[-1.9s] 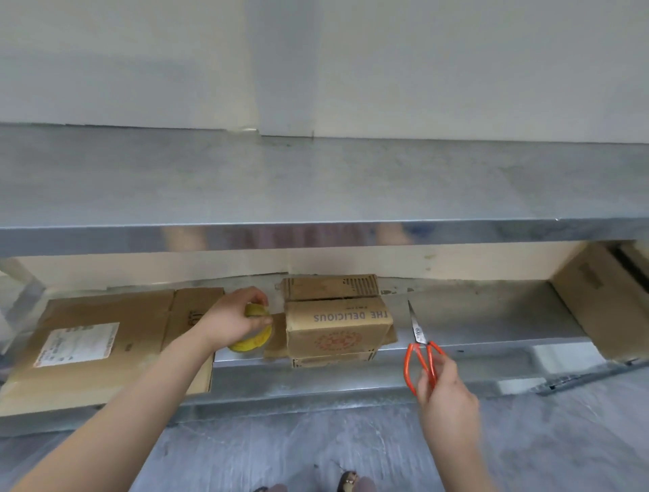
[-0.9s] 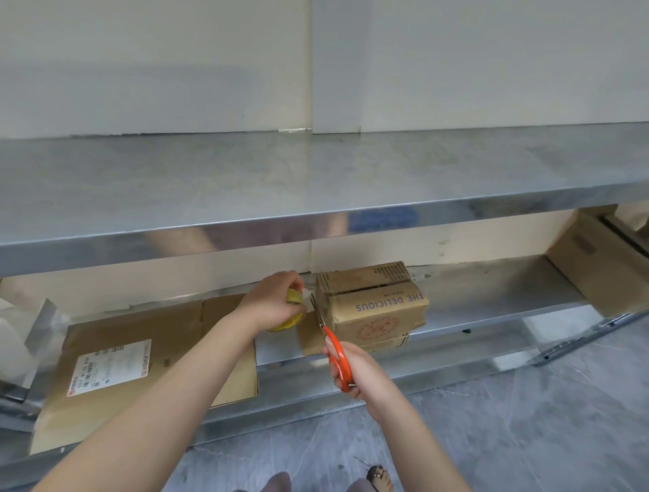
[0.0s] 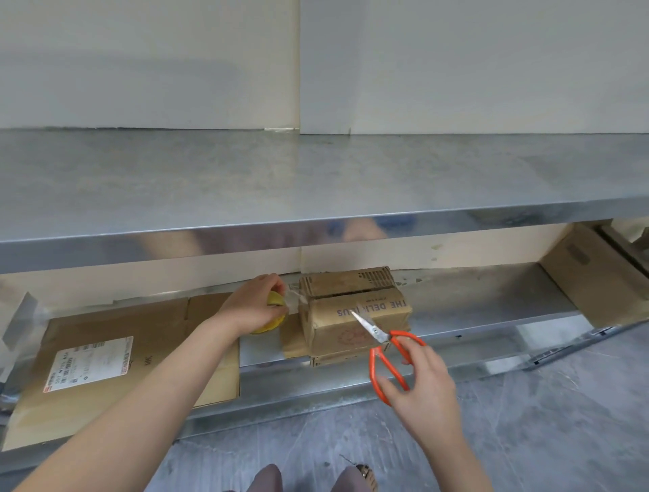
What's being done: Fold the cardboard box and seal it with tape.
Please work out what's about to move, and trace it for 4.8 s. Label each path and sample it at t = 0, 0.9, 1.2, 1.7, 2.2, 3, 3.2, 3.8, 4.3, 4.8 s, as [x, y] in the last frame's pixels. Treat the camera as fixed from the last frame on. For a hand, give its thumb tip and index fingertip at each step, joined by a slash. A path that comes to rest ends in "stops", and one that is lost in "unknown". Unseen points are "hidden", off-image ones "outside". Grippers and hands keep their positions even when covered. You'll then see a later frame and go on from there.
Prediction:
yellowish tape roll: [269, 312] [276, 321] [275, 325] [235, 313] [241, 318] [223, 339] [210, 332] [198, 326] [204, 339] [204, 340]
red-handled scissors: [387, 350] [419, 308] [428, 311] stops
left hand: [287, 308]/[285, 294] [294, 309]/[286, 298] [294, 312]/[286, 300] [247, 313]/[247, 299] [249, 315]/[254, 301] [241, 367]/[235, 313] [233, 360]/[226, 312] [229, 355]/[214, 332] [224, 367]/[220, 332] [245, 373]/[241, 326]
right hand: [377, 375]/[389, 340] [431, 316]/[430, 300] [386, 305]/[385, 280] [375, 306]/[376, 284] [367, 304]/[367, 291] [245, 342]/[250, 345] [238, 358]/[242, 363] [256, 345]/[259, 351] [262, 339]/[270, 329] [260, 368]/[263, 333]

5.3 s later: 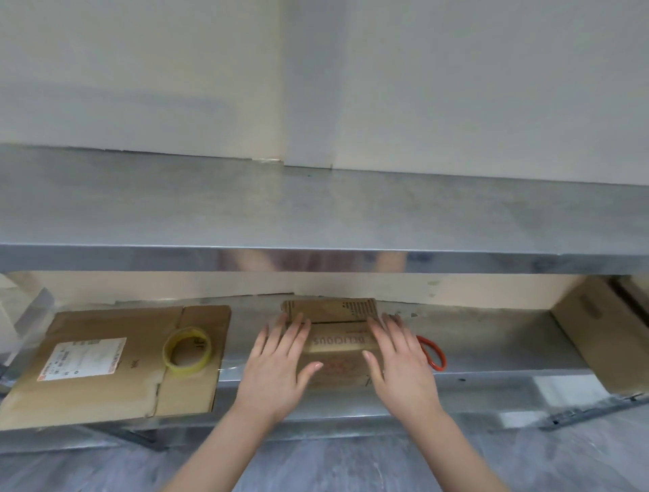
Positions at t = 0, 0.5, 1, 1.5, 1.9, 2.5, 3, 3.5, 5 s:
small printed cardboard box: [333, 340] [331, 339] [334, 340] [322, 351] [317, 342] [293, 346] [322, 336] [314, 341] [314, 339]
left hand: [317, 356]/[304, 331] [322, 343]/[298, 309] [318, 353]/[312, 308] [294, 386]/[292, 318] [289, 376]/[291, 336] [274, 382]/[278, 339] [317, 368]/[307, 326] [308, 384]/[300, 330] [181, 386]/[182, 373]
right hand: [367, 349]/[372, 323] [371, 338]/[372, 310] [363, 368]/[358, 349] [307, 376]/[356, 333] [310, 381]/[342, 324] [289, 377]/[304, 333] [331, 361]/[340, 324] [323, 380]/[338, 331] [234, 365]/[237, 368]

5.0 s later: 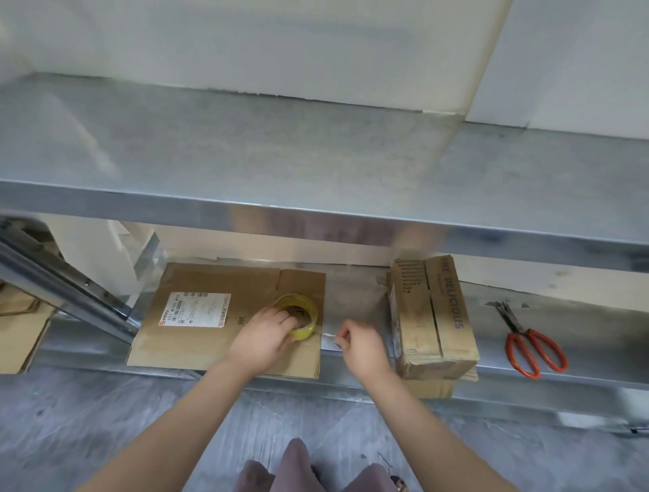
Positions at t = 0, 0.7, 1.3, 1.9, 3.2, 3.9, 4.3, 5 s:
yellowish tape roll: [295, 317] [346, 387] [395, 398] [381, 368] [390, 361] [390, 363] [371, 355] [368, 356]
left hand: [288, 349]/[290, 338] [365, 402]/[363, 351] [421, 413]/[406, 389] [404, 381]/[399, 359] [405, 361]/[429, 325] [406, 364]/[427, 326] [395, 360]/[390, 342] [385, 372]/[377, 352]
right hand: [337, 336]/[339, 339] [399, 382]/[403, 382] [498, 401]/[509, 410] [525, 380]/[535, 392] [477, 353]/[476, 349] [466, 351]/[466, 318] [462, 350]/[464, 319] [480, 368]/[475, 330]

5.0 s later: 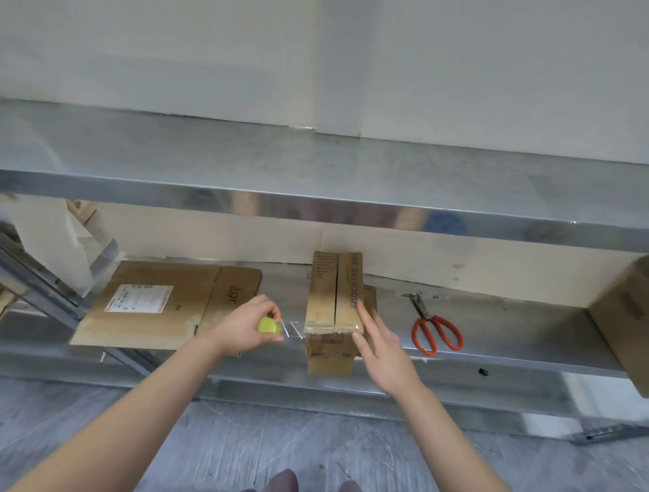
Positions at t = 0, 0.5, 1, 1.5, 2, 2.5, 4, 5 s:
yellowish tape roll: [269, 326] [267, 328] [271, 335] [265, 334] [250, 329] [254, 328] [251, 328] [258, 326]
red-handled scissors: [432, 327] [424, 321] [428, 330] [384, 376] [279, 397] [276, 378] [352, 411] [407, 326]
left hand: [282, 339]/[278, 323] [286, 338]/[277, 324] [290, 342]/[281, 328] [280, 342]/[276, 327] [265, 318]/[264, 319] [268, 315]/[267, 316] [264, 323]/[262, 321] [271, 325]/[269, 320]
right hand: [356, 332]/[357, 303] [423, 335]/[427, 318] [438, 341]/[448, 343] [384, 397]/[392, 371] [264, 399]/[278, 397] [271, 379]/[269, 382] [341, 409]/[356, 397] [365, 346]/[368, 322]

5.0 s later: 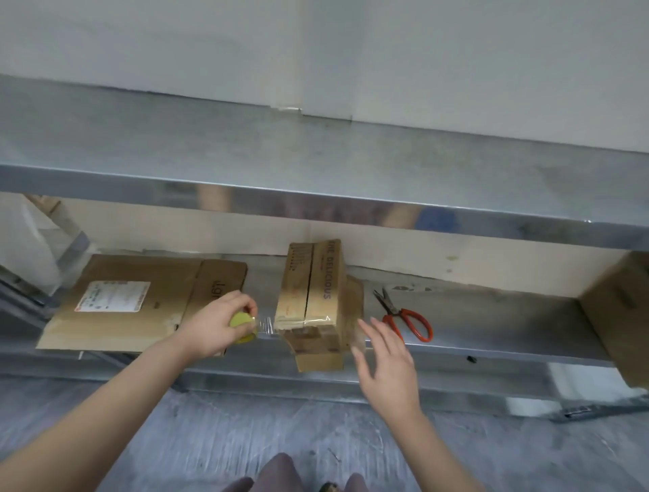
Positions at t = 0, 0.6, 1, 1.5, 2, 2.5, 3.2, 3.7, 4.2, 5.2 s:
yellowish tape roll: [242, 327] [244, 323] [250, 314] [249, 321] [249, 323] [241, 330] [237, 330] [238, 329] [240, 336] [236, 327]
red-handled scissors: [402, 318] [402, 318] [402, 318] [395, 318] [402, 326] [304, 396] [270, 385] [272, 384] [264, 389] [275, 383]
left hand: [256, 325]/[254, 320] [260, 319]/[255, 319] [265, 314]/[261, 313] [265, 317]/[260, 316] [265, 315]/[261, 313] [259, 318]/[255, 319] [257, 319]/[253, 320] [254, 317]/[251, 319] [255, 322]/[251, 325] [252, 310]/[249, 313]
right hand: [357, 347]/[360, 320] [322, 315]/[338, 291] [317, 314]/[336, 289] [393, 332]/[406, 316] [414, 348]/[419, 340] [277, 408]/[304, 393] [263, 385]/[260, 395] [268, 390]/[264, 397] [252, 378]/[256, 387] [265, 382]/[270, 392]

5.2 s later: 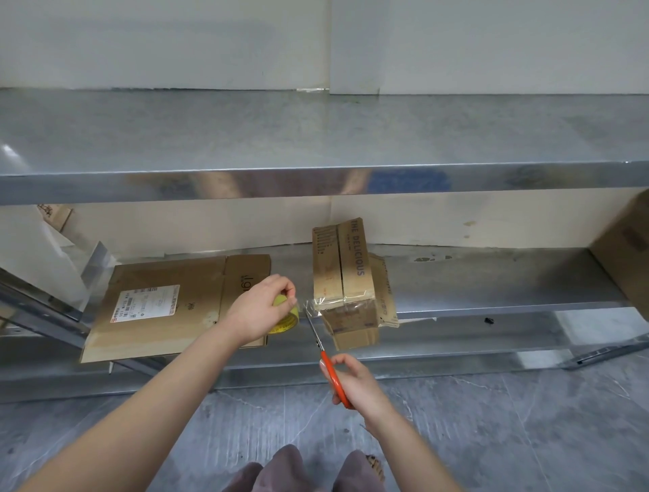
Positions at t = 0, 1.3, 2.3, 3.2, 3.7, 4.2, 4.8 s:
yellowish tape roll: [283, 313] [287, 323] [248, 311] [225, 320] [223, 290] [238, 296] [229, 294]
red-handled scissors: [328, 361] [421, 290] stops
left hand: [296, 295]/[293, 298] [296, 306]/[293, 309] [263, 304]/[259, 303] [238, 326]/[244, 302] [245, 315]/[244, 279] [260, 312]/[256, 283] [286, 325]/[286, 289]
right hand: [320, 360]/[325, 370] [407, 303]/[411, 288] [352, 290]/[373, 263] [249, 312]/[252, 315] [261, 306]/[261, 312] [277, 308]/[286, 304] [292, 339]/[289, 310]

